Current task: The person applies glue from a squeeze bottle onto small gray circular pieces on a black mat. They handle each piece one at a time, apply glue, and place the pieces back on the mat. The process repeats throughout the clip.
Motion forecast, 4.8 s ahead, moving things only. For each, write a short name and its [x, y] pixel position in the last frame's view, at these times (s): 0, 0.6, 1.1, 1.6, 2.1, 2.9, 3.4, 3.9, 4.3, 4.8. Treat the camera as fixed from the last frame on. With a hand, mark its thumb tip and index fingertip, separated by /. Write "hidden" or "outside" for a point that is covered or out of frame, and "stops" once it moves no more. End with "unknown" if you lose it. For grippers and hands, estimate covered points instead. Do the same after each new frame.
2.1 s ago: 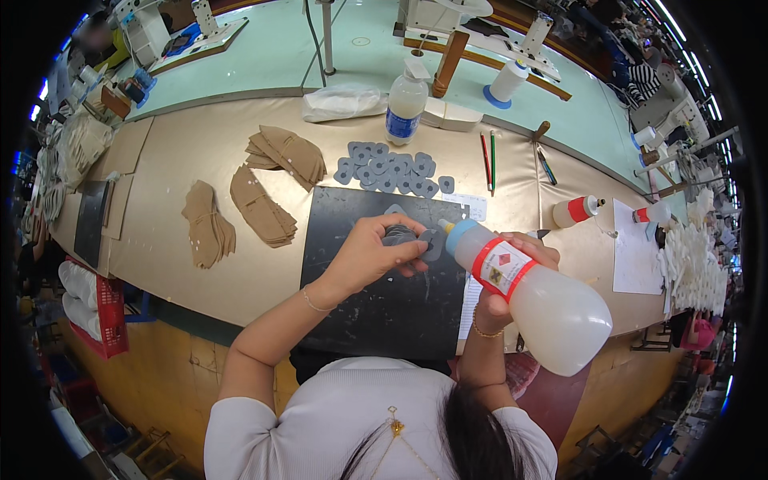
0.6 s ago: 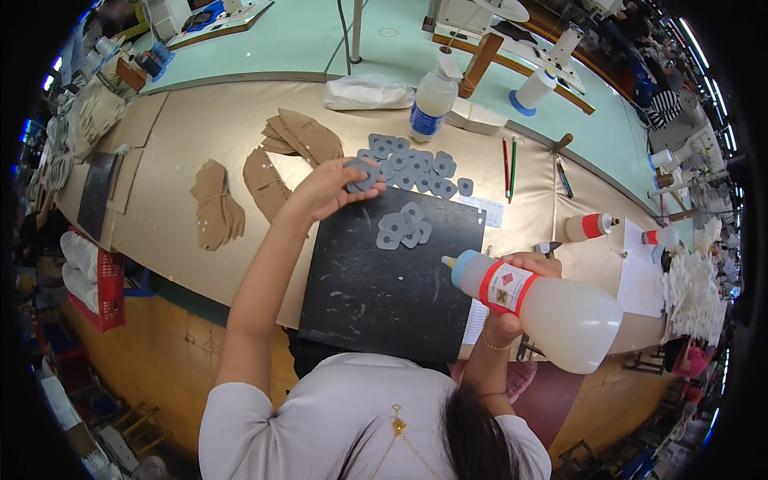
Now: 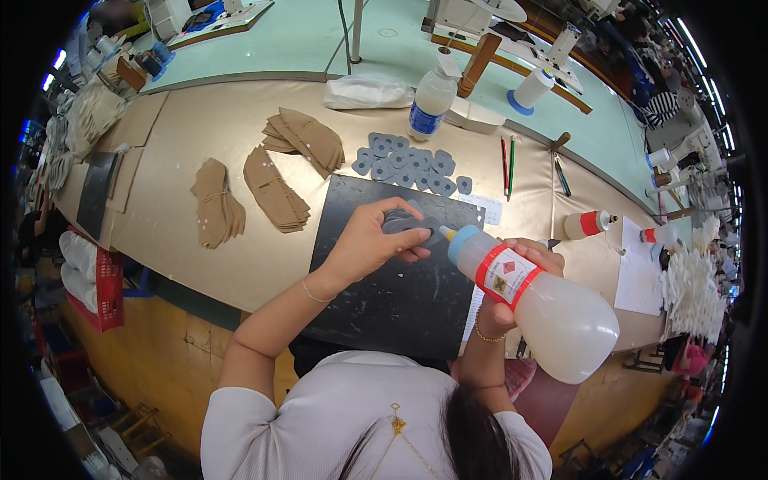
large glue squeeze bottle with blue cap: [540, 300] [539, 313] [526, 309] [533, 309] [539, 309] [537, 304] [525, 314] [535, 311] [543, 312] [553, 291]
stack of gray round pieces: [402, 224] [396, 222] [396, 225] [387, 156] [380, 179] [401, 234] [398, 227] [404, 186] [392, 152] [400, 214]
left hand: [426, 231]/[422, 224] [423, 228]/[413, 225] [426, 230]/[413, 230] [403, 158]/[394, 158] [385, 174]/[389, 171] [428, 243]/[425, 232] [427, 233]/[413, 229] [427, 195]/[416, 191] [406, 146]/[404, 145] [417, 225]/[417, 215]
right hand: [489, 324]/[530, 246] [486, 342]/[529, 259] [466, 331]/[510, 257] [481, 335]/[516, 261] [487, 332]/[520, 257] [483, 324]/[534, 250] [468, 336]/[516, 263] [480, 332]/[522, 262] [497, 333]/[526, 263] [523, 312]/[535, 241]

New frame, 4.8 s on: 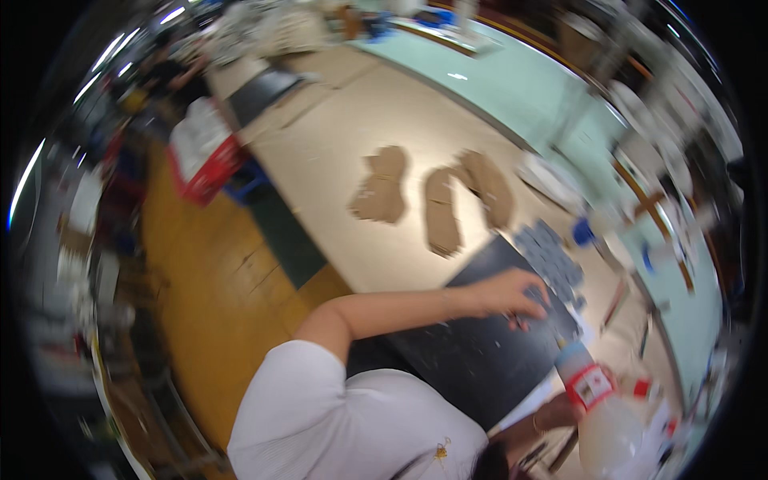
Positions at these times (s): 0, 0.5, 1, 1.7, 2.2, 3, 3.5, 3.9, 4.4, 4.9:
large glue squeeze bottle with blue cap: [602, 414] [606, 400] [586, 411] [578, 416] [582, 416] [595, 416] [589, 413] [584, 421] [581, 422] [578, 436]
stack of gray round pieces: [533, 298] [525, 299] [514, 308] [517, 305] [519, 290] [522, 273] [526, 312] [526, 305] [525, 301] [547, 259]
left hand: [541, 313]/[542, 305] [532, 311]/[535, 304] [528, 324]/[527, 316] [533, 320]/[528, 312] [534, 302]/[528, 296] [536, 278]/[536, 271] [542, 326]/[540, 320] [545, 321]/[538, 314] [544, 316]/[536, 309] [562, 249]/[560, 251]
right hand: [580, 417]/[609, 371] [584, 404]/[617, 360] [545, 417]/[601, 369] [533, 421]/[590, 377] [536, 421]/[589, 375] [555, 420]/[606, 373] [548, 410]/[607, 371] [541, 423]/[597, 383] [537, 419]/[586, 381] [540, 418]/[588, 389]

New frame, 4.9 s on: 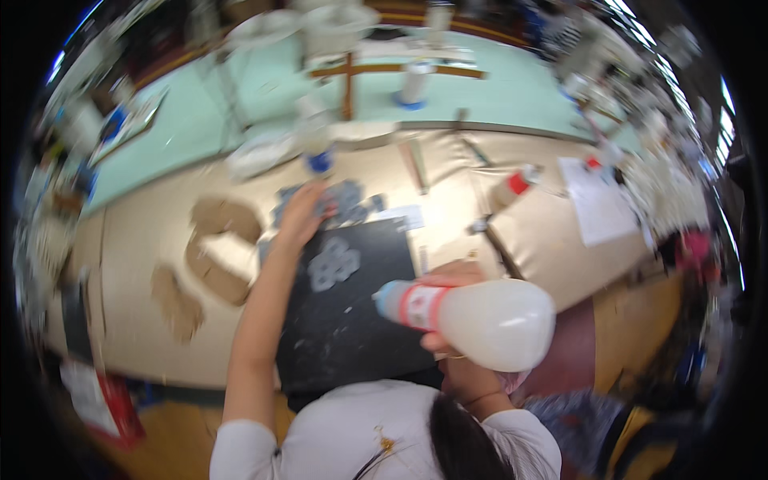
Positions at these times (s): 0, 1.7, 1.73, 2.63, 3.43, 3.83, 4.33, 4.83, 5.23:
large glue squeeze bottle with blue cap: [474, 318] [472, 316] [467, 319] [456, 321] [469, 316] [481, 305] [481, 303] [471, 308] [477, 307]
stack of gray round pieces: [322, 206] [330, 291] [329, 293] [322, 285] [348, 201] [343, 234] [336, 277] [344, 284] [350, 287]
gray round piece with white back: hidden [349, 286] [347, 289] [344, 283] [364, 197] [359, 191] [351, 181] stops
left hand: [322, 187]/[327, 188] [350, 291]/[342, 287] [351, 293]/[342, 289] [348, 281]/[337, 281] [367, 197]/[361, 201] [344, 227]/[353, 216] [359, 276]/[358, 271] [366, 282]/[368, 280] [371, 287]/[372, 291]
right hand: [412, 347]/[430, 278] [418, 347]/[442, 269] [415, 348]/[440, 270] [401, 355]/[427, 277] [424, 349]/[440, 275] [439, 339]/[452, 265] [439, 337]/[457, 255] [423, 344]/[444, 256] [425, 340]/[453, 257]

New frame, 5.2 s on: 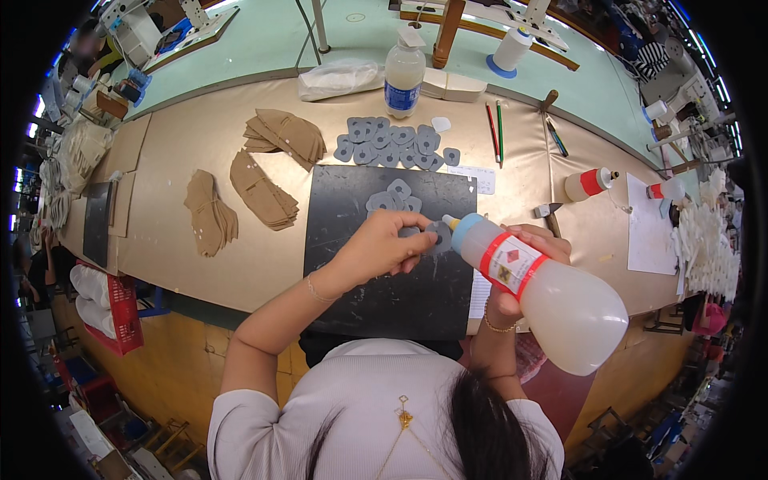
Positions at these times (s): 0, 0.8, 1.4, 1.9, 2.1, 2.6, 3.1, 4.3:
large glue squeeze bottle with blue cap: [546, 292] [548, 296] [562, 289] [562, 284] [561, 280] [564, 281] [533, 297] [534, 292]
stack of gray round pieces: [410, 233] [404, 213] hidden hidden hidden [412, 177] [395, 229] [400, 198]
left hand: [434, 239]/[432, 244] [430, 212]/[427, 220] [440, 132]/[434, 125] [446, 121]/[442, 118] [441, 128]/[433, 126] [422, 174]/[426, 162] [418, 237]/[417, 232] [419, 199]/[417, 199]
right hand: [485, 311]/[533, 232] [492, 317]/[527, 243] [525, 301]/[543, 243] [526, 292]/[545, 241] [523, 289]/[543, 239] [529, 297]/[545, 235] [479, 327]/[518, 237] [486, 319]/[512, 241]

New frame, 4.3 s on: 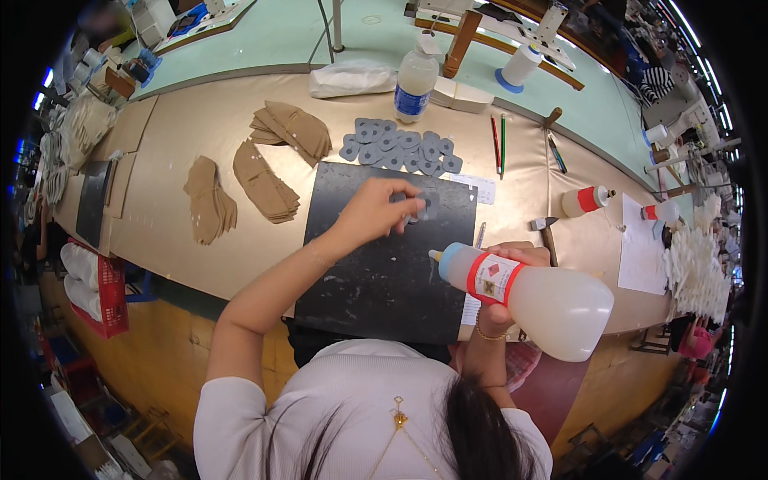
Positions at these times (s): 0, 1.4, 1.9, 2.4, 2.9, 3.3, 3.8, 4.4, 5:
large glue squeeze bottle with blue cap: [530, 296] [529, 296] [530, 307] [524, 301] [538, 296] [548, 288] [538, 289] [528, 300] [542, 285]
stack of gray round pieces: [402, 200] [404, 227] [402, 221] [399, 219] [414, 165] [395, 174] [421, 227] [426, 220] [422, 180]
left hand: [422, 202]/[418, 203] [429, 239]/[429, 232] [430, 223]/[412, 229] [434, 220]/[409, 232] [429, 163]/[412, 169] [398, 167]/[398, 167] [425, 228]/[426, 220] [425, 218]/[418, 215] [421, 181]/[413, 179]
right hand: [485, 320]/[511, 247] [475, 320]/[520, 238] [480, 337]/[520, 250] [471, 328]/[510, 245] [496, 318]/[525, 248] [508, 308]/[531, 239] [485, 312]/[528, 231] [476, 330]/[515, 244] [510, 308]/[525, 238]

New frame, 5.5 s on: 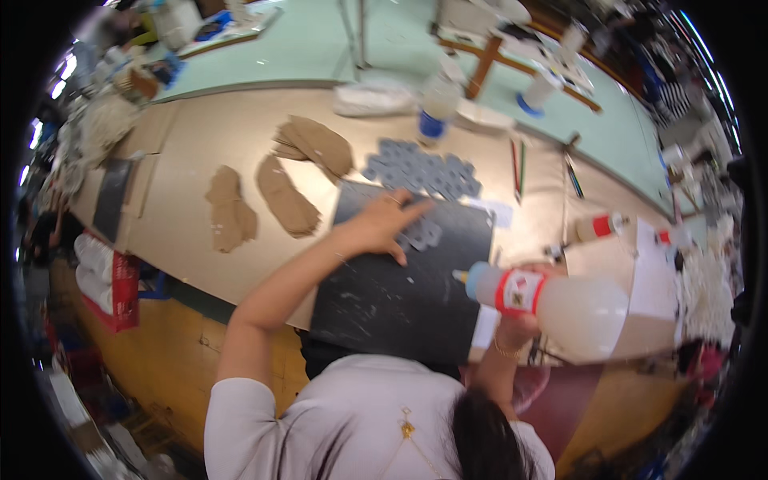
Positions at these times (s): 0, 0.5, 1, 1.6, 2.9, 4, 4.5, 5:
large glue squeeze bottle with blue cap: [552, 304] [536, 264] [473, 244] [456, 246] [443, 244] [487, 240] [486, 244] [494, 246]
small bunch of gray round pieces: [419, 233] [396, 241] [391, 244] [383, 251] [362, 264] [304, 277] [311, 286] [307, 284]
left hand: [403, 258]/[432, 205] [405, 258]/[439, 209] [405, 251]/[429, 211] [408, 251]/[415, 224] [403, 250]/[401, 232] [386, 232]/[391, 221] [389, 229]/[402, 230] [395, 243]/[410, 227]
right hand: [528, 321]/[537, 271] [532, 281]/[520, 243] [492, 236]/[466, 223] [474, 234]/[448, 225] [458, 233]/[429, 223] [508, 231]/[473, 216] [512, 235]/[468, 232] [519, 239]/[476, 234]

